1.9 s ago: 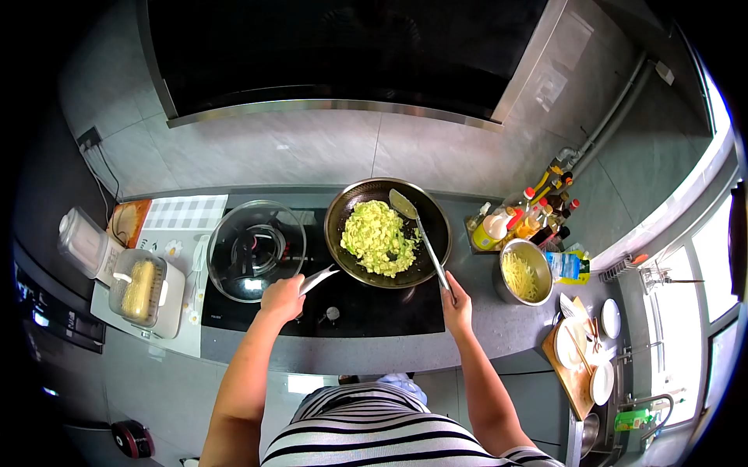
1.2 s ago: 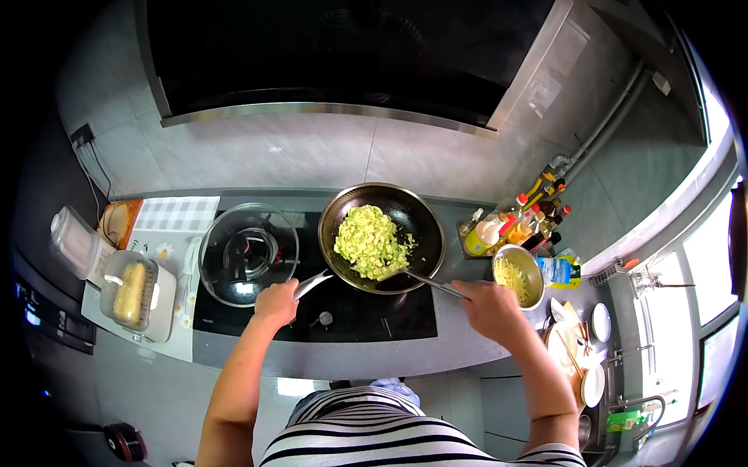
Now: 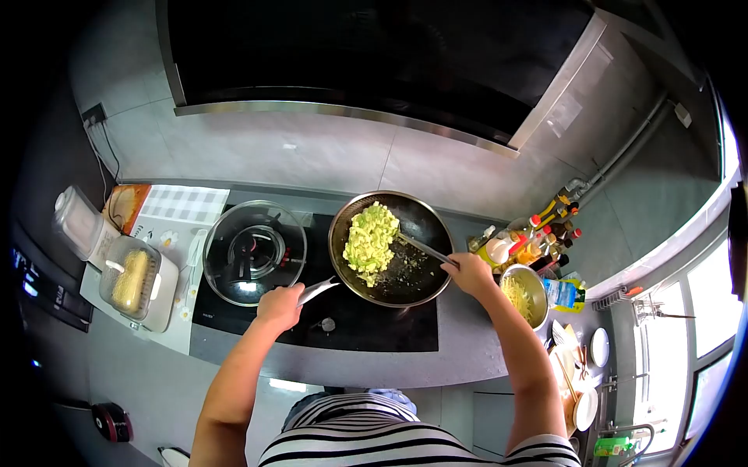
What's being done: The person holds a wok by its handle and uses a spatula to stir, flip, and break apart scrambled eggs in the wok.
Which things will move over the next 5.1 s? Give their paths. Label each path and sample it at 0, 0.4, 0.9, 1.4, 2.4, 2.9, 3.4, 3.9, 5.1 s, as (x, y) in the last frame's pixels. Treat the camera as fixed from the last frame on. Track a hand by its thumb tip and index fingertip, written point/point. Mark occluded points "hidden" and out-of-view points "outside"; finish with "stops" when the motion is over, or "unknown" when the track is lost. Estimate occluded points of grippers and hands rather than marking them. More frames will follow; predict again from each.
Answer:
metal spatula: (421, 246) (440, 234) (402, 247) (412, 272) (423, 243) (422, 248) (418, 283) (450, 273) (425, 262)
scrambled eggs with greens: (370, 241) (377, 256) (382, 265) (387, 262) (378, 238) (372, 233) (370, 251) (391, 245) (390, 266)
right hand: (444, 266)/(448, 264) (468, 246)/(472, 245) (452, 250)/(435, 238) (451, 294)/(444, 275) (467, 265)/(463, 257) (445, 273)/(448, 267) (452, 288)/(462, 296) (471, 278)/(478, 278) (478, 283)/(459, 269)

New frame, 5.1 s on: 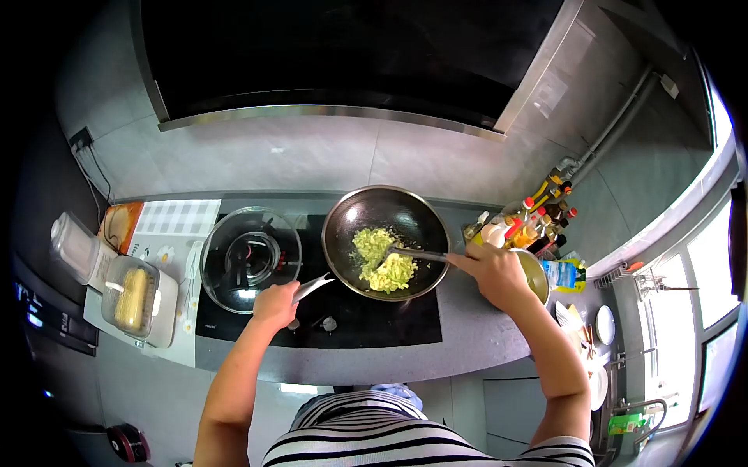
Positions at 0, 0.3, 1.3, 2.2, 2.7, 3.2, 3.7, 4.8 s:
metal spatula: (418, 253) (412, 268) (436, 234) (438, 266) (431, 235) (402, 261) (428, 246) (425, 255)
scrambled eggs with greens: (383, 260) (382, 259) (365, 237) (363, 250) (370, 240) (362, 235) (376, 231) (383, 262)
right hand: (474, 270)/(453, 257) (459, 292)/(441, 270) (475, 255)/(470, 244) (469, 265)/(476, 270) (464, 258)/(465, 244) (431, 268)/(435, 279) (451, 259)/(458, 259) (484, 272)/(461, 260)

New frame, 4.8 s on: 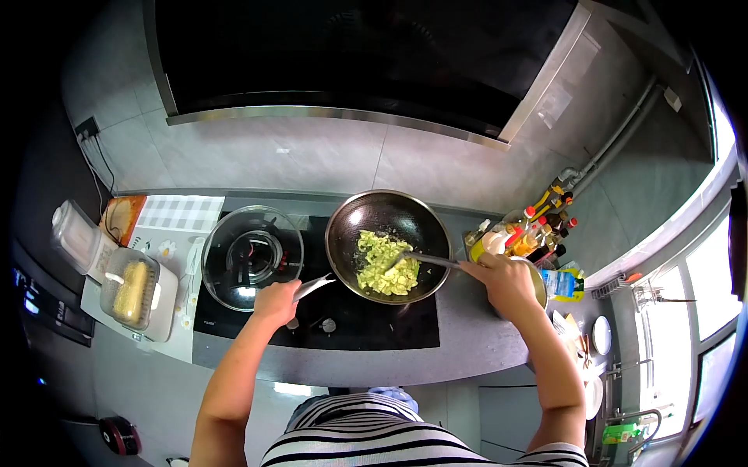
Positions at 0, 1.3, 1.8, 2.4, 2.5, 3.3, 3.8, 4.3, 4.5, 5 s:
metal spatula: (428, 259) (426, 289) (434, 268) (415, 247) (417, 243) (434, 265) (438, 255) (404, 238) (398, 256) (411, 254)
scrambled eggs with greens: (386, 265) (377, 250) (375, 247) (367, 235) (366, 235) (379, 240) (372, 241) (369, 254) (379, 267) (379, 259)
right hand: (485, 278)/(462, 265) (470, 302)/(452, 281) (479, 280)/(460, 264) (438, 268)/(438, 261) (443, 265)/(441, 251) (461, 273)/(464, 275) (463, 272)/(467, 265) (439, 253)/(426, 240) (457, 271)/(437, 260) (449, 288)/(435, 267)

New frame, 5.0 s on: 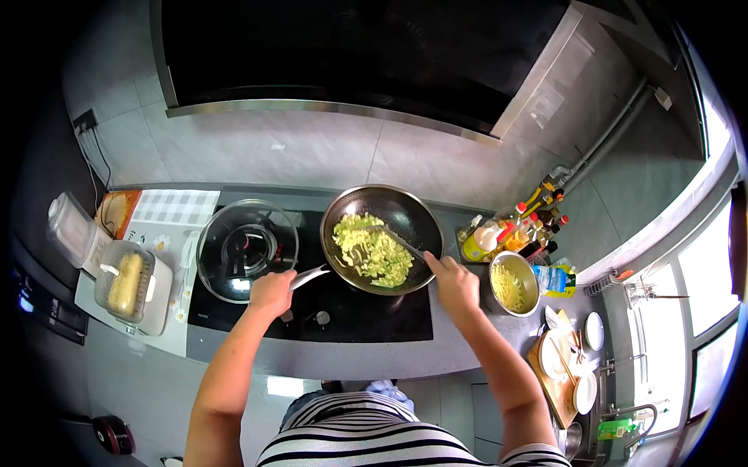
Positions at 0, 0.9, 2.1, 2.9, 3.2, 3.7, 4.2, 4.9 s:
metal spatula: (404, 244) (420, 251) (422, 249) (421, 250) (420, 249) (421, 249) (429, 252) (430, 243)
left hand: (288, 292)/(290, 281) (298, 303)/(297, 294) (308, 314)/(304, 304) stops
right hand: (442, 278)/(428, 257) (446, 289)/(445, 275) (446, 292)/(447, 282) (446, 292)/(447, 282) (446, 292)/(446, 282) (444, 293)/(446, 284) (454, 286)/(458, 278) (450, 289)/(453, 284)

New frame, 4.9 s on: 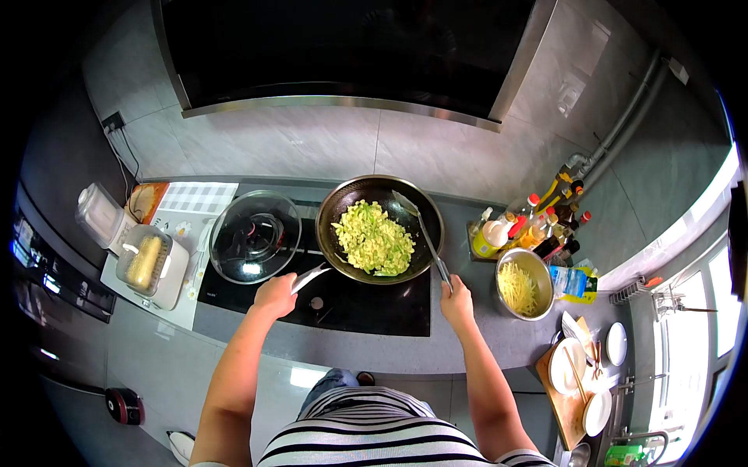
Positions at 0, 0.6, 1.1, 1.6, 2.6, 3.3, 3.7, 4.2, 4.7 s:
metal spatula: (425, 233) (427, 239) (396, 253) (406, 233) (430, 216) (396, 224) (385, 239) (373, 229) (396, 215)
scrambled eggs with greens: (373, 238) (373, 238) (366, 231) (360, 228) (366, 236) (372, 245) (371, 240) (367, 228) (357, 216)
right hand: (444, 283)/(450, 279) (451, 282)/(457, 282) (432, 282)/(425, 260) (446, 255)/(440, 241) (452, 229)/(460, 226) (452, 228)/(429, 215) (428, 268)/(416, 249) (419, 254)/(406, 237) (438, 232)/(433, 221)

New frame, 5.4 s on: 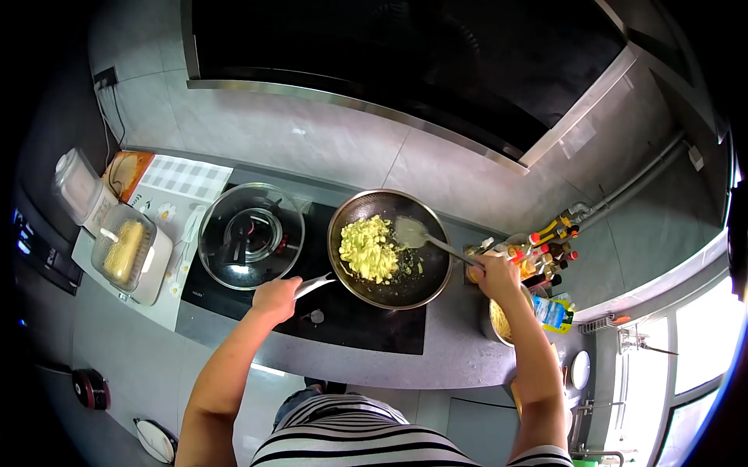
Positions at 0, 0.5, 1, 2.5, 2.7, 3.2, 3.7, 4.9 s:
metal spatula: (443, 246) (404, 238) (420, 276) (426, 249) (450, 250) (402, 245) (428, 292) (428, 252)
scrambled eggs with greens: (369, 249) (370, 260) (386, 267) (372, 242) (372, 249) (373, 262) (392, 267) (372, 238)
right hand: (471, 268)/(474, 264) (443, 246)/(431, 234) (463, 294)/(451, 276) (457, 275)/(458, 268) (474, 267)/(474, 263) (446, 256)/(430, 243) (473, 309)/(459, 292) (454, 274)/(455, 265)

